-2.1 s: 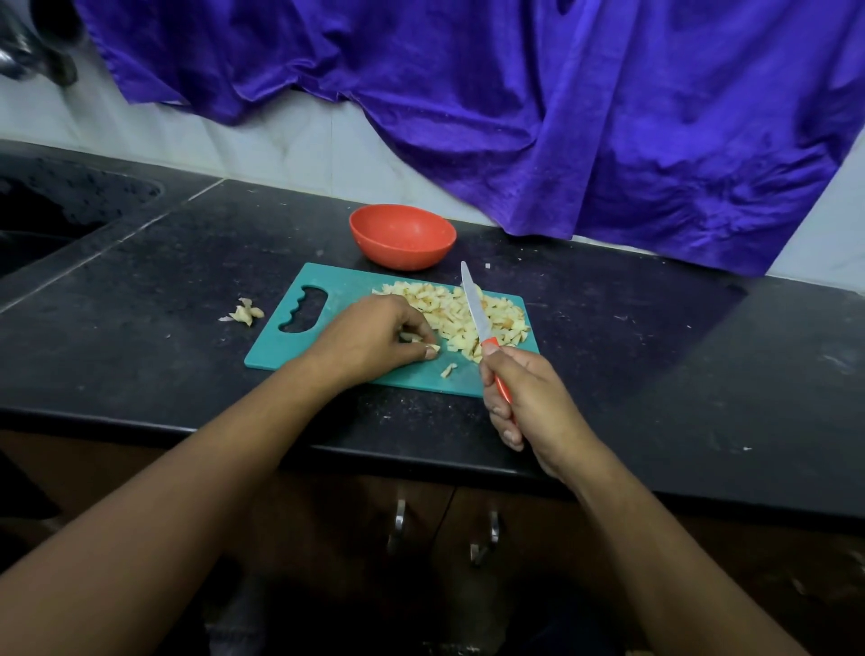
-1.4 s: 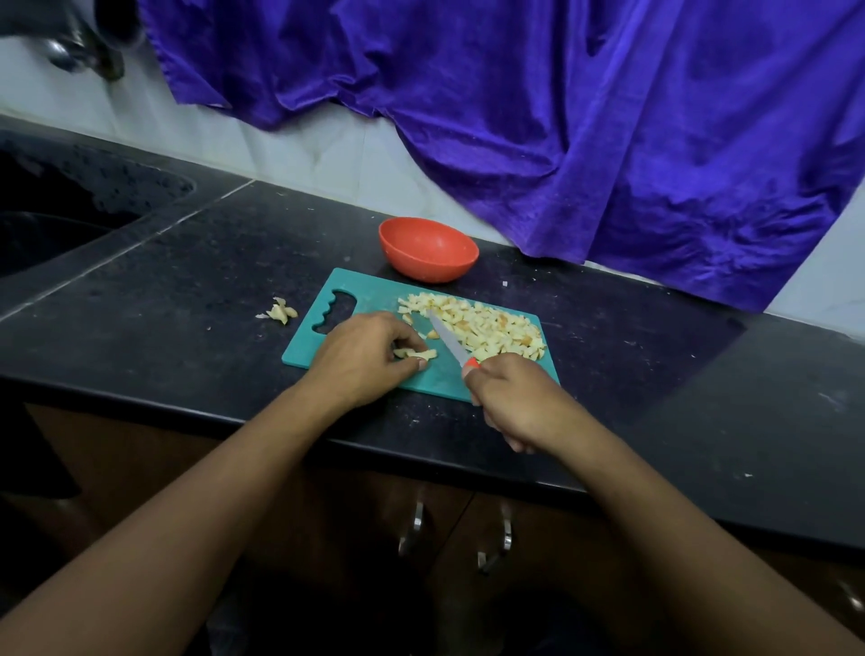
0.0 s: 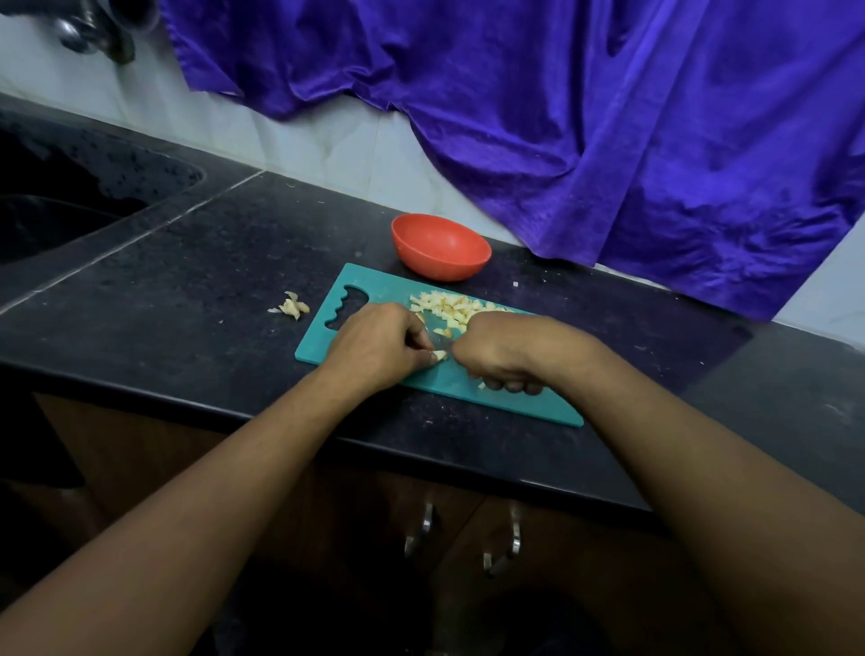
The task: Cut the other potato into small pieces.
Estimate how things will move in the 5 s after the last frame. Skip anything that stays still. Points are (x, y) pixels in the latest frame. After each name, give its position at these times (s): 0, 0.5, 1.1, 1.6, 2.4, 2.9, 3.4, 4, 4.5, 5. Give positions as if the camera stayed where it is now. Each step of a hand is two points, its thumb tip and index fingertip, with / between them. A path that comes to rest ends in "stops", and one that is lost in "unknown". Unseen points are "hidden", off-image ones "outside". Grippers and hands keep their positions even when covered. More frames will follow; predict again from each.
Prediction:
knife with orange-red handle: (446, 344) (448, 352) (437, 349) (435, 356) (485, 363) (453, 362) (419, 357) (466, 361) (468, 373) (484, 395)
small potato strip: (437, 354) (436, 356) (431, 355) (426, 354) (418, 347) (412, 355) (406, 355) (408, 351) hidden hidden
left hand: (437, 355)/(431, 355) (433, 355)/(429, 353) (427, 354)/(428, 358) (424, 352)/(431, 356) (416, 345)/(425, 337) (408, 349)/(411, 346) (403, 350)/(409, 349) (392, 337)/(407, 326) (380, 327)/(391, 314) (384, 327)/(392, 316)
right hand: (460, 349)/(476, 380) (461, 362)/(475, 386) (459, 373)/(461, 385) (439, 385)/(444, 385) (488, 370)/(490, 400) (448, 364)/(459, 397) (418, 383)/(426, 385) (477, 372)/(475, 392) (469, 377)/(486, 398) (488, 401)/(502, 417)

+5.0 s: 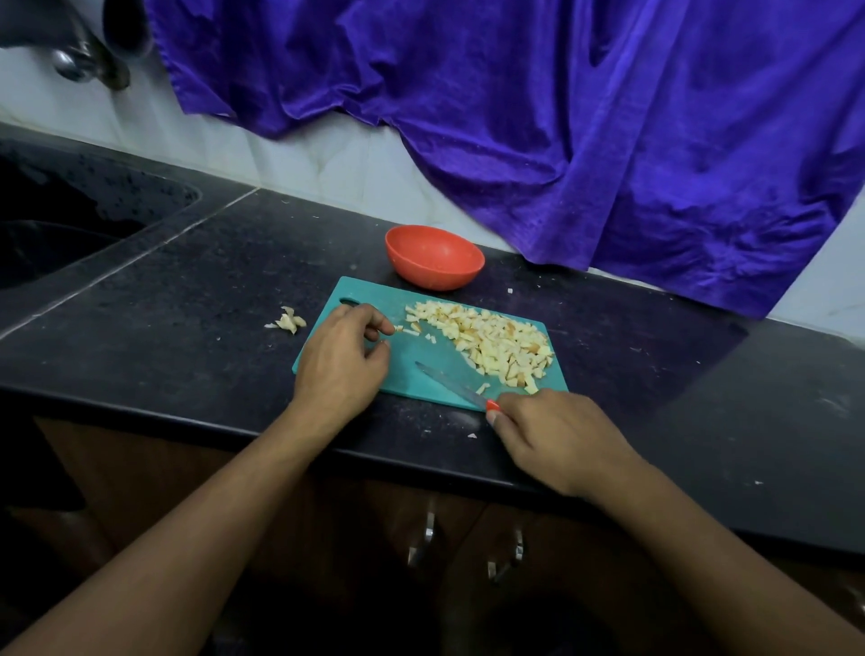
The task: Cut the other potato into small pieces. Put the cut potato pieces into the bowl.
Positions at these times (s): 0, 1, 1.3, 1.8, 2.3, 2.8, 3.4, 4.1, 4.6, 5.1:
knife with orange-red handle: (481, 402) (588, 384) (580, 381) (582, 390) (585, 395) (585, 389) (580, 387) (492, 355) (591, 370) (596, 411)
left hand: (380, 338)/(388, 327) (415, 353)/(414, 341) (420, 354)/(419, 340) (422, 358)/(420, 340) (422, 358)/(418, 342) (421, 359)/(419, 344) (421, 357)/(418, 342) (442, 362)/(459, 314) (433, 350)/(427, 311) (436, 355)/(434, 318)
right hand: (485, 408)/(500, 423) (592, 383)/(598, 383) (584, 380)/(592, 379) (580, 390)/(581, 384) (584, 389)/(598, 384) (593, 390)/(593, 390) (581, 398)/(588, 394) (515, 379)/(515, 363) (587, 378)/(597, 381) (589, 375)/(597, 373)

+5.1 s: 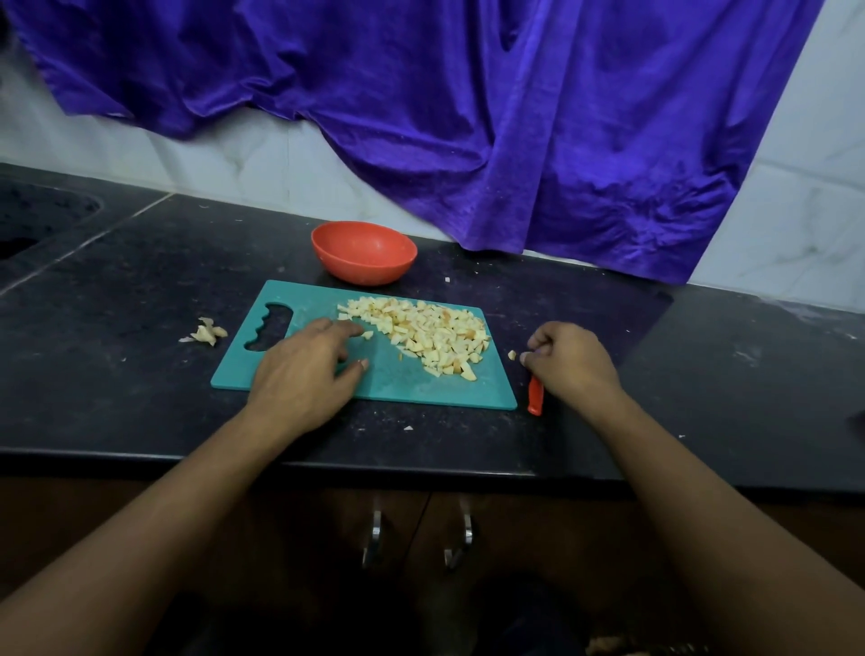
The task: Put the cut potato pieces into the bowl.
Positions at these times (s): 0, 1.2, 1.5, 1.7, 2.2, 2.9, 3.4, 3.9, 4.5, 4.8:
knife with orange-red handle: (535, 388) (531, 387) (516, 372) stops
left hand: (367, 351)/(362, 314) (370, 353)/(364, 322) (369, 354)/(365, 324) (363, 349)/(359, 322) (363, 349)/(360, 324) (365, 352)/(364, 327) stops
right hand: (523, 354)/(530, 351) (518, 373)/(534, 368) (509, 355)/(511, 354) (500, 327)/(491, 322) (491, 300)/(482, 301) (463, 310)/(448, 313) (475, 297)/(455, 301) (440, 297)/(421, 296) (432, 295)/(410, 303) (425, 283)/(406, 285)

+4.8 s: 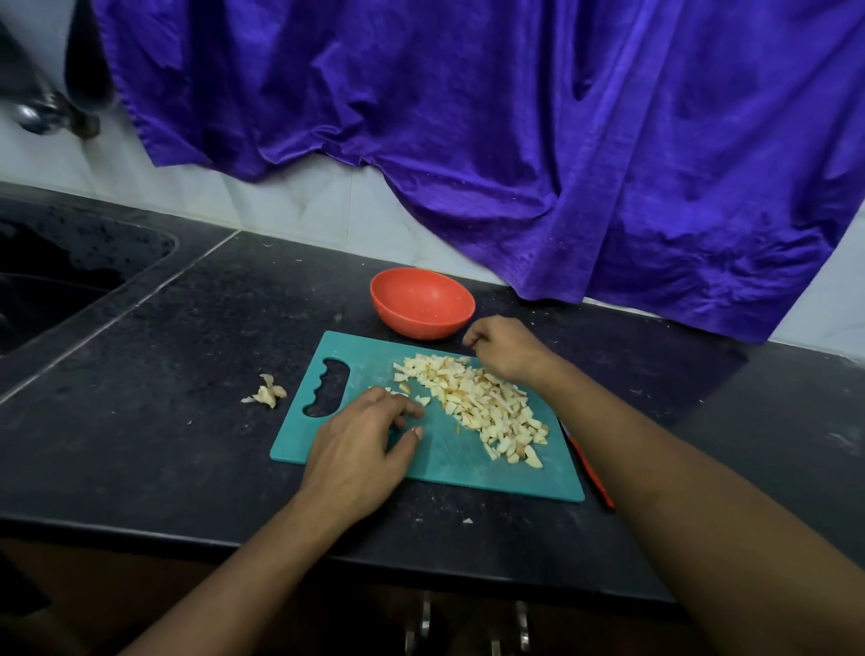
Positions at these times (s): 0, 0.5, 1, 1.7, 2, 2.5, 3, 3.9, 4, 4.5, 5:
pile of chopped potato pieces: (477, 398) (474, 414) (477, 404) (474, 404) (472, 408) stops
right hand: (484, 345)/(464, 344) (432, 361)/(436, 377) (499, 327)/(477, 332) (501, 371)/(484, 377) (486, 370)/(466, 378) (548, 405)/(544, 406) (545, 376)/(521, 380) (555, 405)/(541, 402) (555, 438)/(542, 430) (524, 401)/(513, 401) (529, 410)/(521, 401)

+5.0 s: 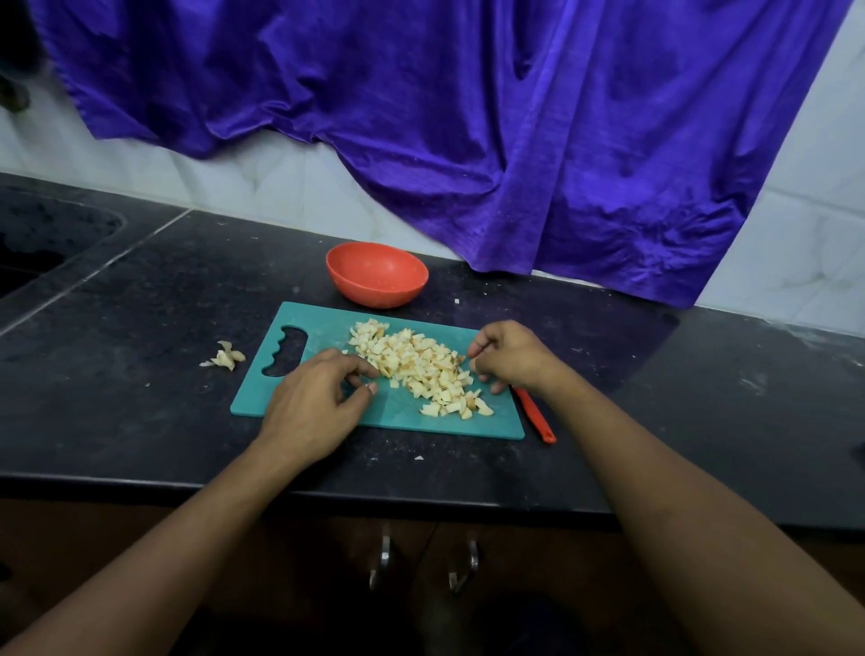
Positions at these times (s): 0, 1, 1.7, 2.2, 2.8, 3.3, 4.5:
handful of chopped potato pieces: hidden hidden hidden hidden (427, 333) (412, 257) (375, 282)
left hand: (373, 380)/(376, 368) (342, 330)/(347, 304) (366, 346)/(384, 330) (403, 382)/(418, 335) (413, 353)/(427, 327) (399, 275)/(410, 253) (362, 255)/(377, 249)
right hand: (477, 365)/(470, 357) (461, 409)/(464, 360) (454, 395)/(435, 347) (429, 387)/(421, 340) (435, 357)/(426, 340) (418, 276)/(410, 265) (388, 241)/(378, 247)

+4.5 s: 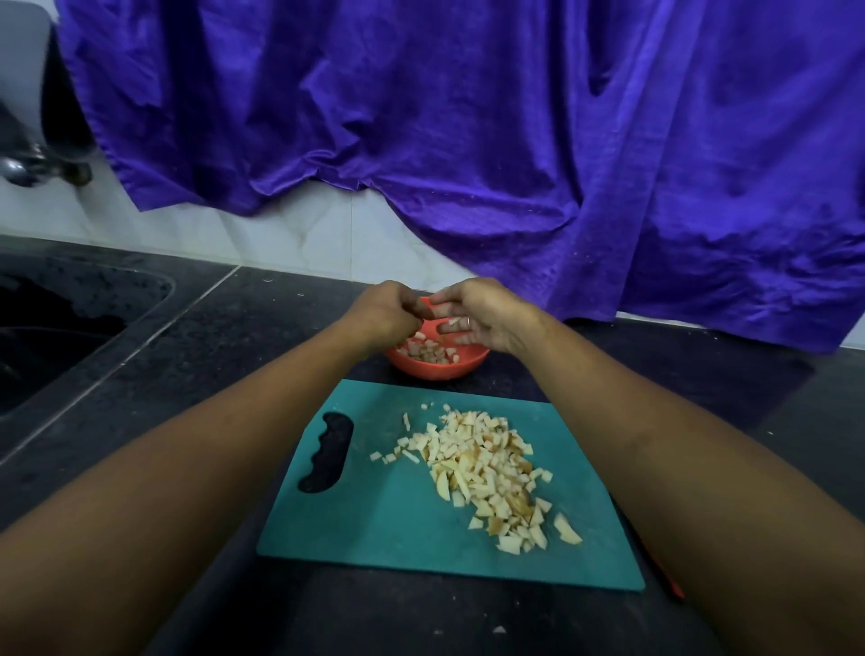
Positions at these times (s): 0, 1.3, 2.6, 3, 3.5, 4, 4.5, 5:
handful of chopped potato pieces: hidden hidden (458, 347) (436, 349) stops
left hand: (414, 321)/(431, 311) (437, 478)/(431, 449) (444, 380)/(451, 359) (433, 305)/(433, 313) (435, 325)/(441, 318) (434, 330)/(446, 323) (438, 456)/(426, 407) (454, 518)/(450, 436)
right hand: (444, 302)/(432, 307) (490, 513)/(496, 417) (467, 369)/(461, 359) (456, 311)/(450, 308) (488, 329)/(480, 323) (535, 378)/(524, 372) (531, 505)/(529, 446) (514, 522)/(507, 453)

